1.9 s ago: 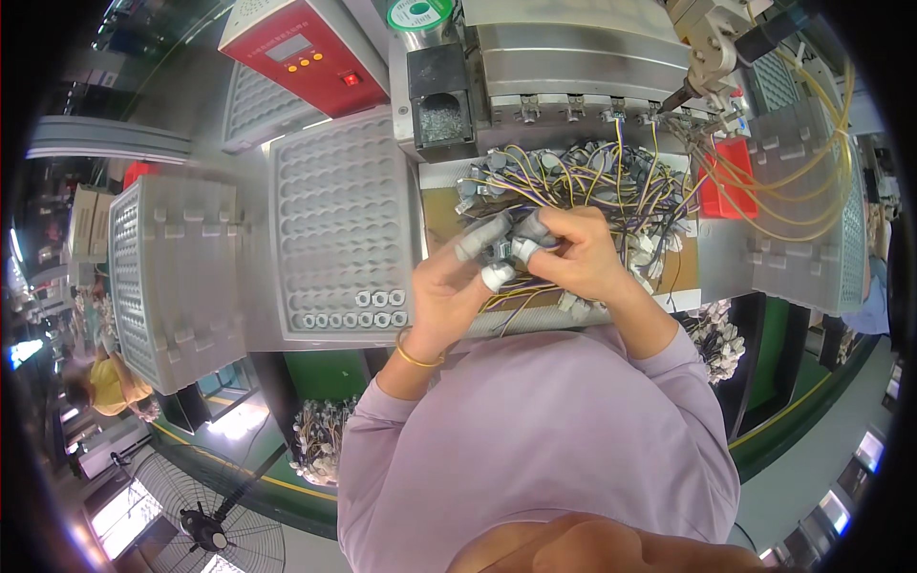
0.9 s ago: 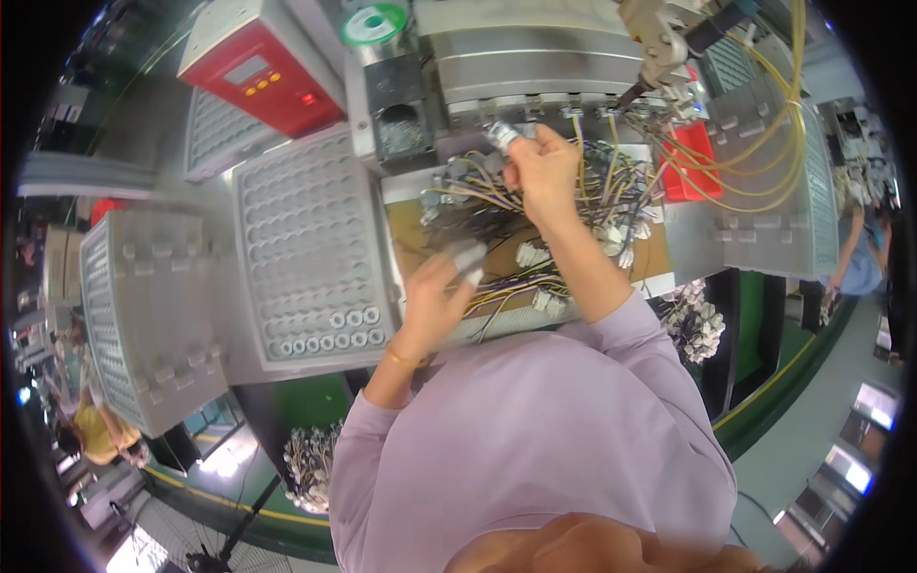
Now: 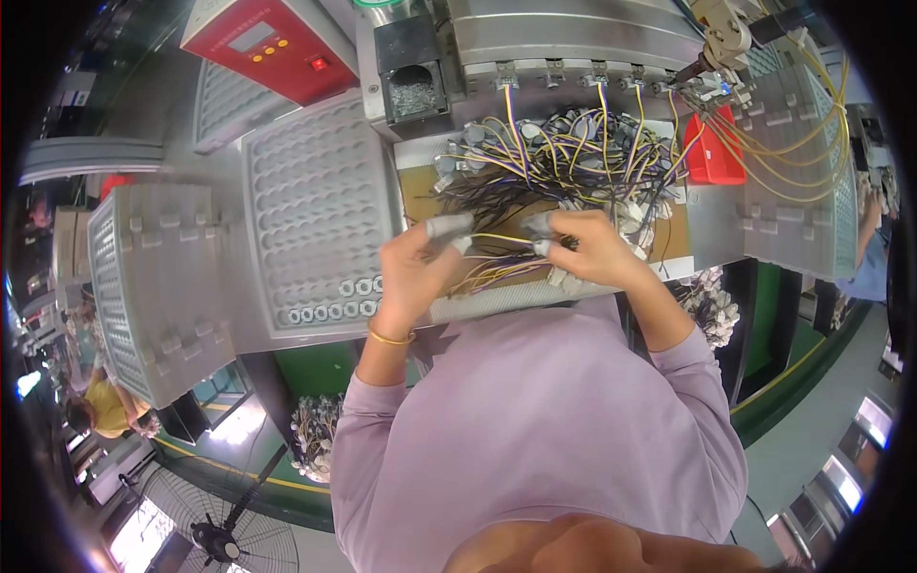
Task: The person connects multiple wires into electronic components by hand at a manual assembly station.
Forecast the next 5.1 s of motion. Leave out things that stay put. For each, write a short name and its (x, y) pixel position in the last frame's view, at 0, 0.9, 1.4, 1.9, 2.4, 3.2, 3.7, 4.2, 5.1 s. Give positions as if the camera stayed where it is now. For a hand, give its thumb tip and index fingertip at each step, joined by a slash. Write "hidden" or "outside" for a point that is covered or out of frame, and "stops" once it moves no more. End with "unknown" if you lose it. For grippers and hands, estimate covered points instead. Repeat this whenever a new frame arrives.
yellow and purple wire harness: (504, 239) (503, 208) (519, 218) (539, 216) (530, 212) hidden hidden hidden (545, 116)
small round metal motor: (347, 288) (339, 290) (478, 215) (516, 217) (522, 204) hidden hidden hidden (569, 74)
metal motor with soldered wires: (599, 80) (599, 80) (599, 80) (599, 80) (597, 85) (594, 93) (598, 93) (550, 112) hidden
left hand: (467, 242)/(467, 220) (339, 288)/(323, 288) (477, 230)/(465, 186) (495, 244)/(488, 199) (488, 210)/(498, 183) (531, 252)/(539, 235) (527, 261)/(538, 243) (524, 260)/(535, 242) (519, 256)/(529, 239)
right hand: (545, 249)/(548, 239) (512, 216)/(508, 205) (520, 220)/(513, 211) (527, 226)/(537, 222) (526, 224)/(526, 209) (601, 107)/(605, 119) (598, 108)/(606, 118) (547, 127)/(568, 141) (546, 97)/(551, 110)

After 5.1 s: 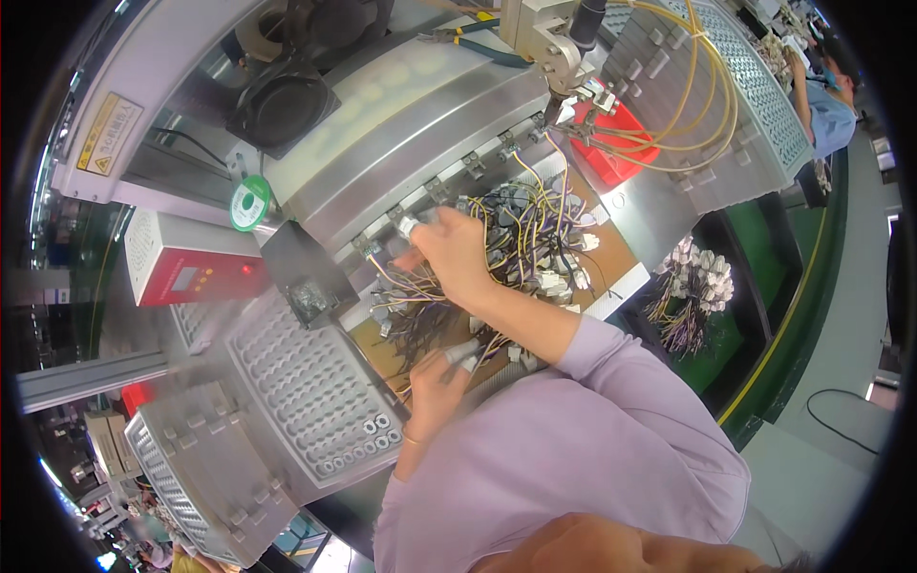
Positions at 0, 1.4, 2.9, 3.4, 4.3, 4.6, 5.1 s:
metal motor with soldered wires: (512, 150) (496, 265) hidden hidden hidden hidden hidden
metal motor with soldered wires: (546, 133) (546, 133) (501, 262) hidden hidden hidden hidden
yellow and purple wire harness: hidden hidden hidden hidden (437, 386) (448, 346) (436, 352)
small round metal motor: (370, 427) (370, 427) (370, 427) (370, 427) (370, 427) (370, 427) (393, 383)
left hand: (469, 362)/(470, 344) (521, 277)/(503, 237) (515, 279)/(495, 242) (427, 323)/(406, 299) (419, 402)/(405, 387) (363, 430)/(346, 428) (397, 397)/(380, 366)
right hand: (411, 232)/(423, 238) (545, 276)/(557, 256) (537, 270)/(531, 245) (515, 288)/(519, 277) (459, 383)/(457, 373) (453, 348)/(441, 339) (440, 355)/(436, 350)

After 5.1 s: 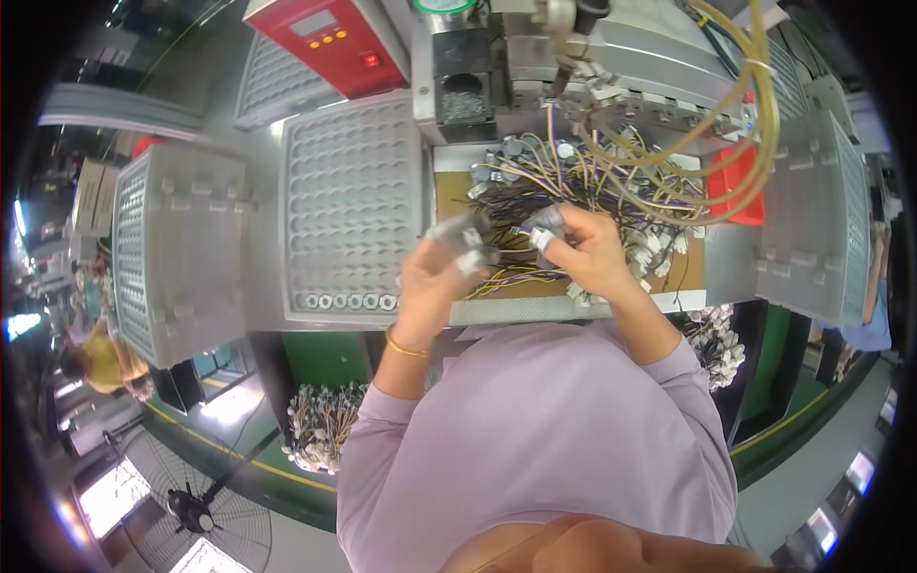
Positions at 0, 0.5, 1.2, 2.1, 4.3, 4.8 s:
yellow and purple wire harness: (536, 235) (565, 235) (579, 241) (696, 185) (638, 141) (638, 141)
small round metal motor: (474, 238) (532, 236) (544, 238) (699, 164) (634, 108) (634, 108)
yellow and purple wire harness: hidden hidden hidden (517, 244) (515, 237) (511, 218)
small round metal motor: (314, 302) (314, 302) (314, 302) (314, 302) (314, 302) (308, 272)
left hand: (471, 254)/(467, 216) (532, 255)/(527, 208) (540, 262)/(540, 214) (596, 256)/(616, 220) (306, 292)/(296, 288) (309, 275)/(308, 260)
right hand: (538, 240)/(536, 234) (557, 238)/(557, 233) (571, 247)/(570, 237) (672, 185)/(674, 173) (518, 240)/(509, 235) (516, 221)/(510, 217)

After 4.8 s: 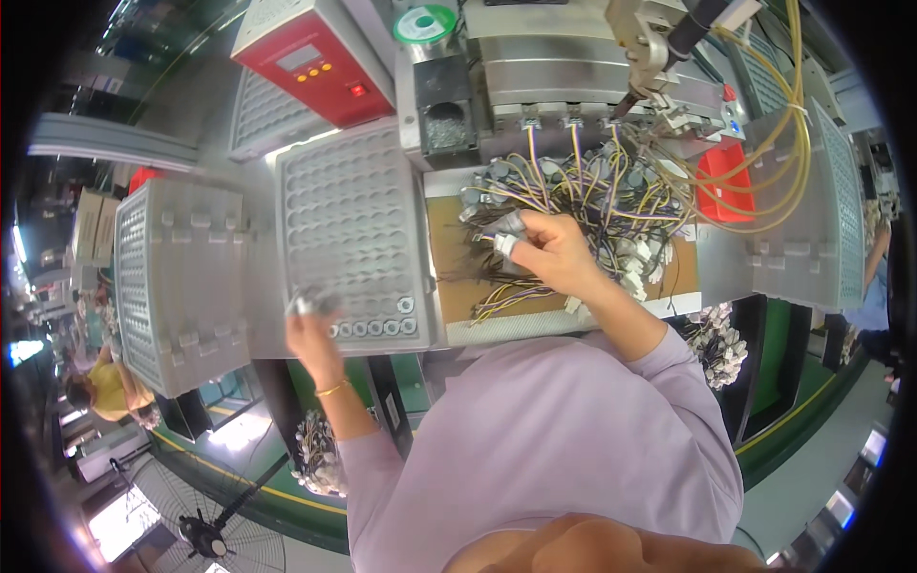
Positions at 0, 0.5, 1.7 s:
yellow and purple wire harness: (497, 241) (517, 248) hidden
small round metal motor: (308, 302) (483, 246) hidden
left hand: (310, 306)/(308, 290) (486, 266)/(477, 222) (490, 248)/(496, 230)
right hand: (502, 243)/(497, 239) (512, 249)/(511, 246) (722, 140)/(729, 124)

